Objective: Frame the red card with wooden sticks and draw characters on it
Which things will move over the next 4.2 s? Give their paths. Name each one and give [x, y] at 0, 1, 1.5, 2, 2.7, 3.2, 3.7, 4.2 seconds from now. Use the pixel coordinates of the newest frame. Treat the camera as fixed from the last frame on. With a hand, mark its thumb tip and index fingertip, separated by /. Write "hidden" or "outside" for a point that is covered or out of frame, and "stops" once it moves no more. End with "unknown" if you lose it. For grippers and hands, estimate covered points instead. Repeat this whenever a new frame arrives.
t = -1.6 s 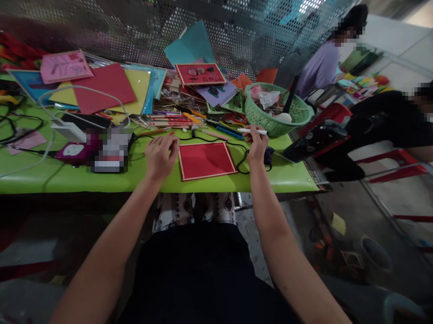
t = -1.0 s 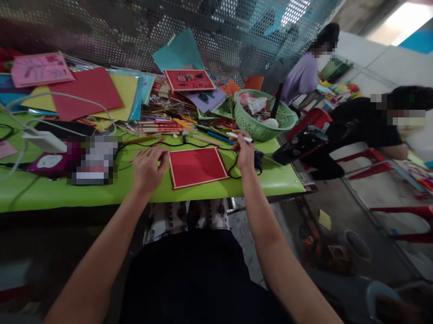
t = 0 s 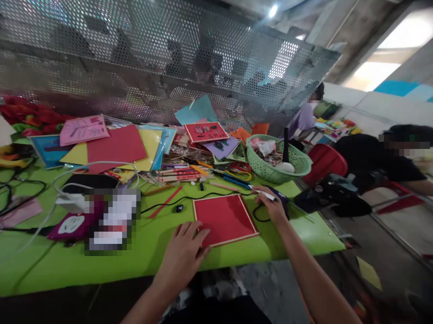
white marker pen: [265, 194] [275, 199] stops
right hand: [260, 192]/[255, 189] [272, 198]/[264, 194] stops

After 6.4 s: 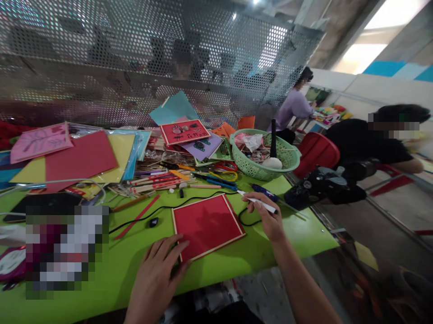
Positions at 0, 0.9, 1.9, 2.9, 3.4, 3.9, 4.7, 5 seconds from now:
white marker pen: [258, 202] [263, 207] [268, 207] stops
left hand: [182, 256]/[188, 242] [197, 161]/[198, 138] unknown
right hand: [255, 202]/[247, 198] [260, 208]/[249, 204] [267, 210]/[254, 204] [271, 211]/[256, 203] stops

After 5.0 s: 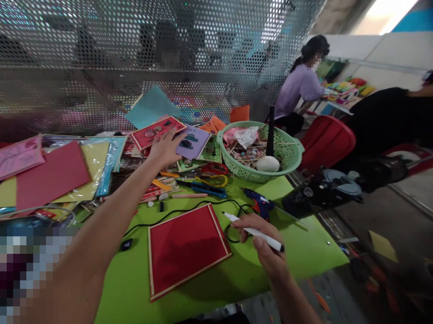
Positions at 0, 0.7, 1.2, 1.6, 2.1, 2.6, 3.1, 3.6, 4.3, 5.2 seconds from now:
white marker pen: [255, 232] [255, 231] [248, 225] [243, 228] [176, 247] [176, 245] [175, 245] [175, 236] [173, 240] [173, 241]
left hand: [181, 156]/[185, 133] [184, 156]/[185, 134] [168, 220]/[175, 200] [157, 309]/[171, 283] [161, 313]/[173, 287] [157, 308]/[167, 287] [157, 308]/[167, 287] [156, 307]/[167, 283] stops
right hand: [254, 238]/[237, 226] [253, 235]/[236, 224] [245, 225]/[236, 216] [239, 222]/[234, 222] [167, 248]/[168, 245] [163, 245]/[175, 243] [163, 247]/[172, 245] [164, 237]/[174, 235] [160, 241]/[171, 241] [161, 241]/[171, 241]

